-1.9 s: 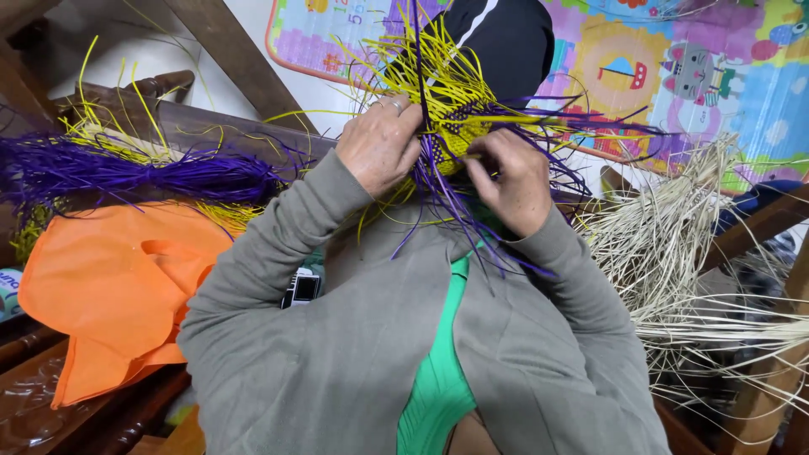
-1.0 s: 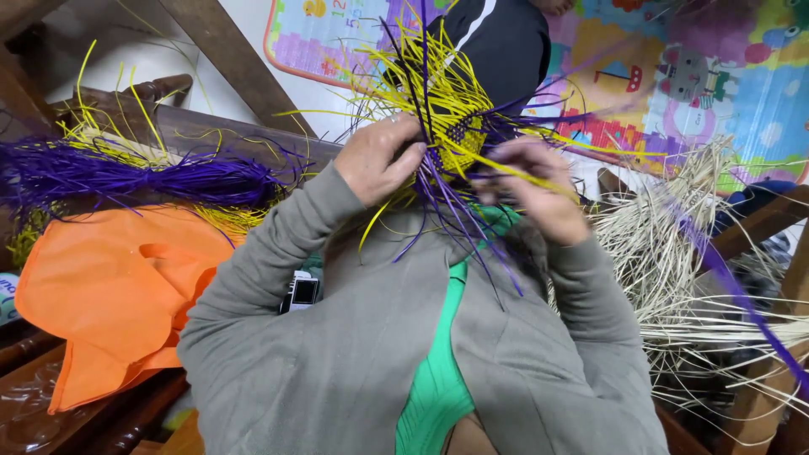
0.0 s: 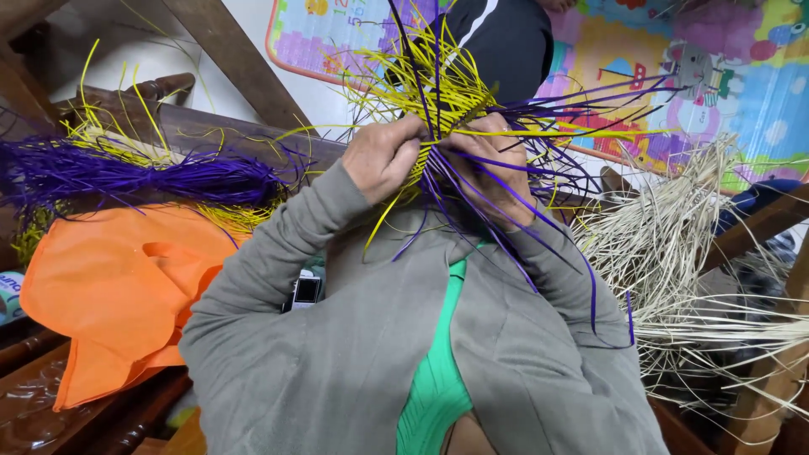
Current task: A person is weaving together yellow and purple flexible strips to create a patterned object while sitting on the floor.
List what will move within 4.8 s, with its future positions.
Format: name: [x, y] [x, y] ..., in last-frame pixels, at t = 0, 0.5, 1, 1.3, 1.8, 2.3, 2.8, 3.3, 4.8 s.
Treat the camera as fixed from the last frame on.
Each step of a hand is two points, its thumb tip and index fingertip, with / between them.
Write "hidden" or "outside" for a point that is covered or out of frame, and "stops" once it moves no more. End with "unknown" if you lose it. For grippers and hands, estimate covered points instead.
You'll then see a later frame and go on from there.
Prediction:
left hand: [412, 141]/[422, 143] [430, 153]/[432, 145] [428, 152]/[434, 146] [423, 143]/[432, 145] [433, 151]/[437, 150] [435, 145]/[436, 142] [435, 151]/[433, 151] [444, 151]/[432, 136] [433, 149]/[431, 151]
right hand: [443, 148]/[437, 144] [444, 144]/[439, 140] [440, 145]/[442, 142] [447, 168]/[434, 162] [450, 139]/[445, 121] [450, 167]/[438, 165] [443, 146]/[436, 141] [458, 140]/[437, 132] [465, 162]/[464, 159]

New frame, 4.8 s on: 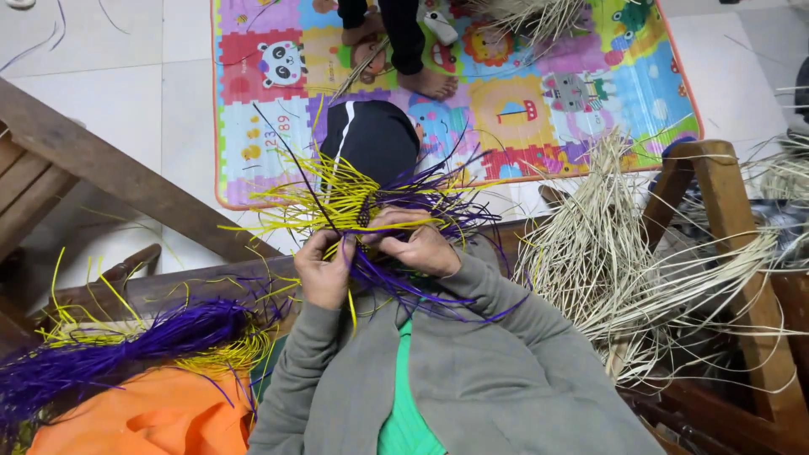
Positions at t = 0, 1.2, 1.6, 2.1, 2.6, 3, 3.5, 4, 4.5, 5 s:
yellow and purple woven piece with loose strips: [359, 214] [361, 213] [369, 214] [373, 210] [371, 217] [357, 206] [352, 204] [349, 203] stops
left hand: [348, 238]/[347, 240] [357, 231]/[351, 234] [358, 233]/[355, 239] [339, 235]/[346, 243] [202, 277]/[300, 286] [330, 229]/[322, 223] [333, 228]/[331, 226] [332, 231]/[337, 226] [338, 231]/[339, 228] [333, 235]/[339, 230]
right hand: [370, 242]/[368, 240] [354, 271]/[331, 271] [347, 292]/[323, 297] [356, 268]/[360, 238] [358, 263]/[363, 232] [349, 264]/[348, 231] [358, 254]/[356, 226] [355, 230]/[350, 223] [342, 230]/[334, 219] [345, 244]/[337, 236]

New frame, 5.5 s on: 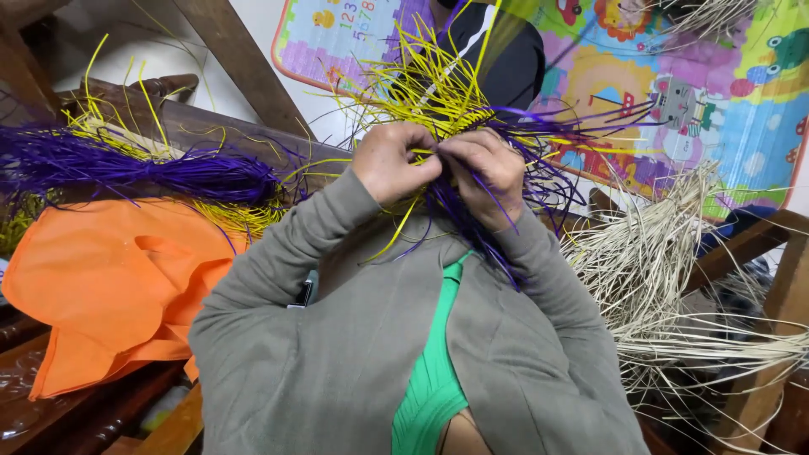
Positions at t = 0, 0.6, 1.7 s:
right hand: [444, 150]/[440, 146] [448, 158]/[445, 149] [461, 173]/[446, 173]

